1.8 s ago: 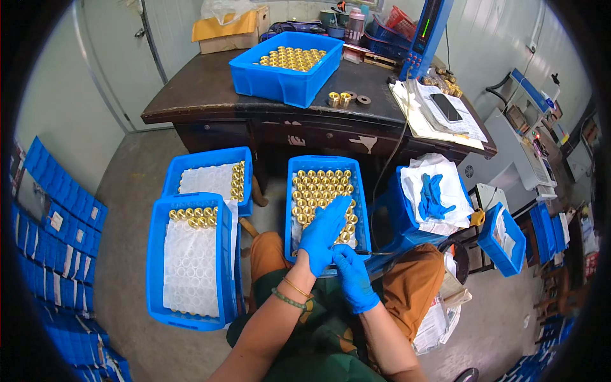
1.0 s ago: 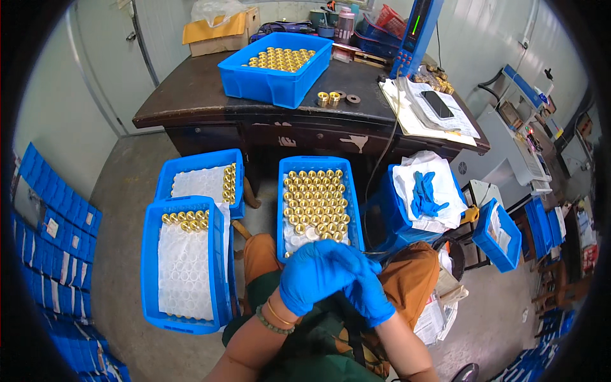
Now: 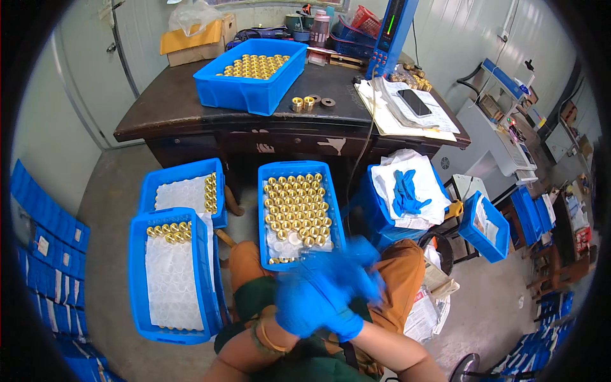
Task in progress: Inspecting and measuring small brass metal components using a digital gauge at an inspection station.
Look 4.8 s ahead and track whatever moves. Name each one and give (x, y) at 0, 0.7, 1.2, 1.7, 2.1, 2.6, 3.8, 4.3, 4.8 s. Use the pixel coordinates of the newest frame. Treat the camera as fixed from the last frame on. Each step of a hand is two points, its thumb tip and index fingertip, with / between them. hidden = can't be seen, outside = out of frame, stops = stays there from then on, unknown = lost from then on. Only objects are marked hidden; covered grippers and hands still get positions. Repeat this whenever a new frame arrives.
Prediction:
black gauge probe with metal tip and hose: (328, 254) (328, 254) (328, 254) (328, 254) (328, 254) (328, 254) (328, 254) (328, 254) (317, 247)
left hand: (351, 318)/(390, 295) (281, 215)/(316, 194) (282, 215)/(314, 198) (292, 217)/(326, 211) (317, 238)/(321, 222) (325, 251)/(325, 232) (279, 230)/(311, 215) (274, 244)/(294, 237) (298, 250)/(299, 245)
right hand: (293, 294)/(283, 288) (307, 266)/(307, 254) (299, 275)/(299, 262) (310, 274)/(306, 267) (309, 294)/(306, 293) (325, 277)/(322, 278) (301, 284)/(302, 278) (281, 316)/(277, 308) (327, 257)/(325, 255)

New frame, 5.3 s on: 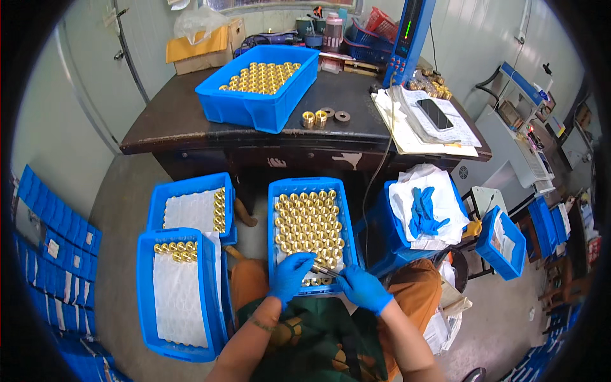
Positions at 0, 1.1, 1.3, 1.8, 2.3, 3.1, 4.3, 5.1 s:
black gauge probe with metal tip and hose: (330, 273) hidden hidden hidden hidden (284, 325) (316, 318) (327, 345)
round brass fitting: hidden (350, 351) (349, 352) (333, 337) (349, 342) (168, 262) hidden hidden
left hand: (309, 261)/(313, 257) (339, 351)/(362, 316) (346, 365)/(350, 320) (330, 318)/(349, 304) (326, 323)/(350, 310) (174, 264)/(163, 249) (301, 257)/(299, 258) (333, 311)/(331, 275)
right hand: (340, 282)/(342, 280) (329, 357)/(333, 338) (325, 355)/(326, 336) (317, 358)/(317, 343) (324, 359)/(320, 339) (312, 327)/(309, 330) (320, 325)/(318, 325) (319, 318)/(320, 310)

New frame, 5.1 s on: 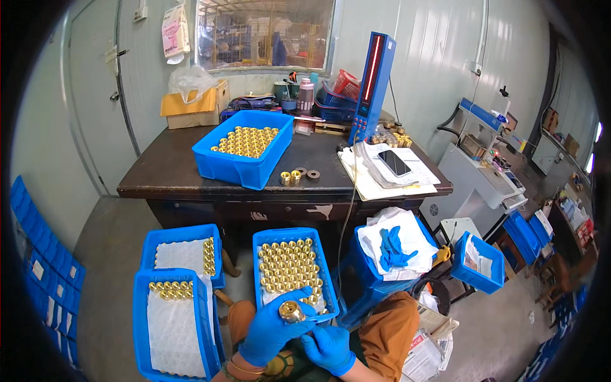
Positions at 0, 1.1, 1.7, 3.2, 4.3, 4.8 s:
black gauge probe with metal tip and hose: (309, 331) hidden hidden (330, 317) (315, 318) (313, 332)
round brass fitting: (290, 311) (323, 337) (328, 337) (291, 176) stops
round brass fitting: hidden hidden hidden hidden (306, 297) (303, 322)
left hand: (313, 319)/(309, 293) (314, 344)/(318, 317) (329, 345)/(325, 312) (290, 196)/(288, 179) (306, 303)/(309, 288) (320, 337)/(331, 311)
right hand: (304, 334)/(304, 328) (314, 351)/(313, 339) (316, 351)/(314, 337) (326, 332)/(328, 332) (315, 326)/(308, 332) (313, 347)/(307, 351)

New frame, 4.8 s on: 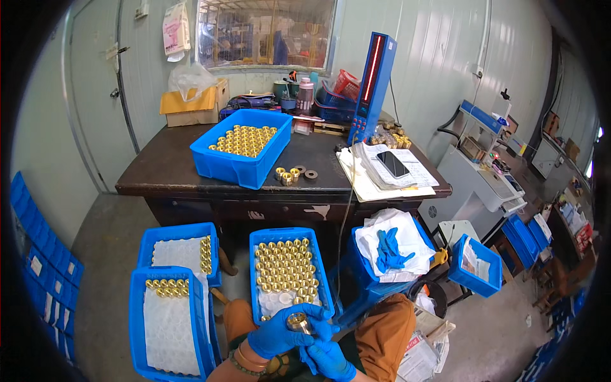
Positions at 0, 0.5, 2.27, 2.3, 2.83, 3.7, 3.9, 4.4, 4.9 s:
black gauge probe with metal tip and hose: (307, 332) hidden hidden hidden hidden hidden (332, 300) (343, 278) (346, 264)
round brass fitting: (297, 322) (321, 327) (368, 317) (365, 322) (333, 356) (342, 296) (305, 221) (316, 182) (322, 161)
left hand: (313, 337)/(324, 312) (322, 340)/(336, 312) (352, 317)/(358, 285) (354, 326)/(355, 289) outside/(337, 328) (348, 311)/(335, 265) (313, 234)/(301, 208) (329, 170)/(330, 165) (301, 184)/(294, 162)
right hand: (307, 347)/(301, 351) (314, 346)/(310, 335) (347, 331)/(342, 318) (345, 335)/(340, 321) (314, 352)/(309, 337) (330, 323)/(324, 311) (334, 312)/(331, 301) (348, 294)/(343, 281) (348, 278)/(343, 265)

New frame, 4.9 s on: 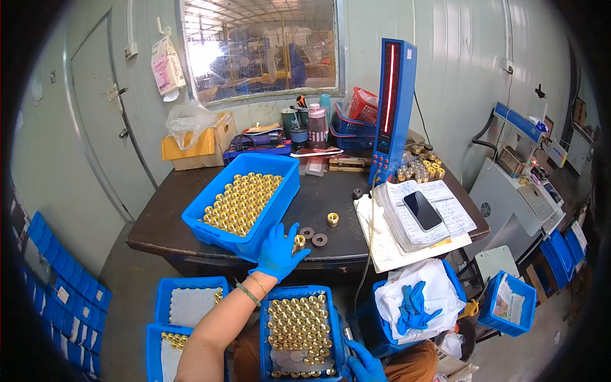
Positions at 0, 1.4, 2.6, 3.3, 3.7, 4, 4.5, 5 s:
black gauge probe with metal tip and hose: (350, 344) (400, 242) (304, 223) (305, 225) stops
round brass fitting: (299, 242) (323, 210) stops
gray steel setting ring: (306, 233) hidden (307, 244) stops
left hand: (307, 249)/(297, 224) (326, 248)/(314, 228) (315, 252)/(307, 239) (314, 251)/(306, 238) (314, 251)/(304, 242) (315, 250)/(306, 240) stops
right hand: (350, 359)/(348, 345) (413, 235)/(402, 235) (304, 224)/(310, 225) (304, 231)/(311, 234) (308, 240)/(310, 230) (326, 253)/(329, 237) (383, 173)/(395, 159) (386, 164)/(398, 152)

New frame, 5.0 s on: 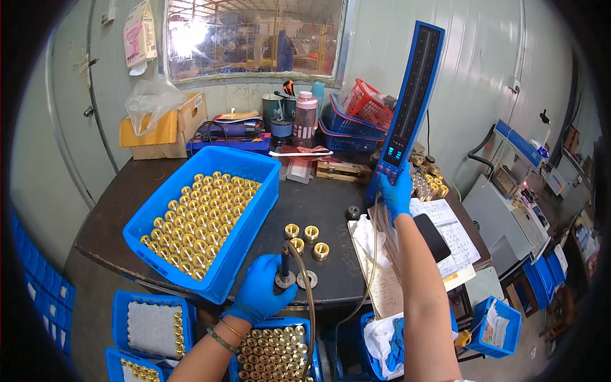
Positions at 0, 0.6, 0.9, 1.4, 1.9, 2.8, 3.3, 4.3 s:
black gauge probe with metal tip and hose: (284, 263) (284, 263) (284, 263) (284, 263) (285, 261) (313, 264) stops
right hand: (386, 175)/(402, 162) (388, 183)/(400, 162) (388, 181)/(400, 162) (391, 182)/(405, 163) (281, 262)/(282, 258) (308, 262)/(308, 255) (397, 186)/(401, 184) (389, 183)/(397, 178)

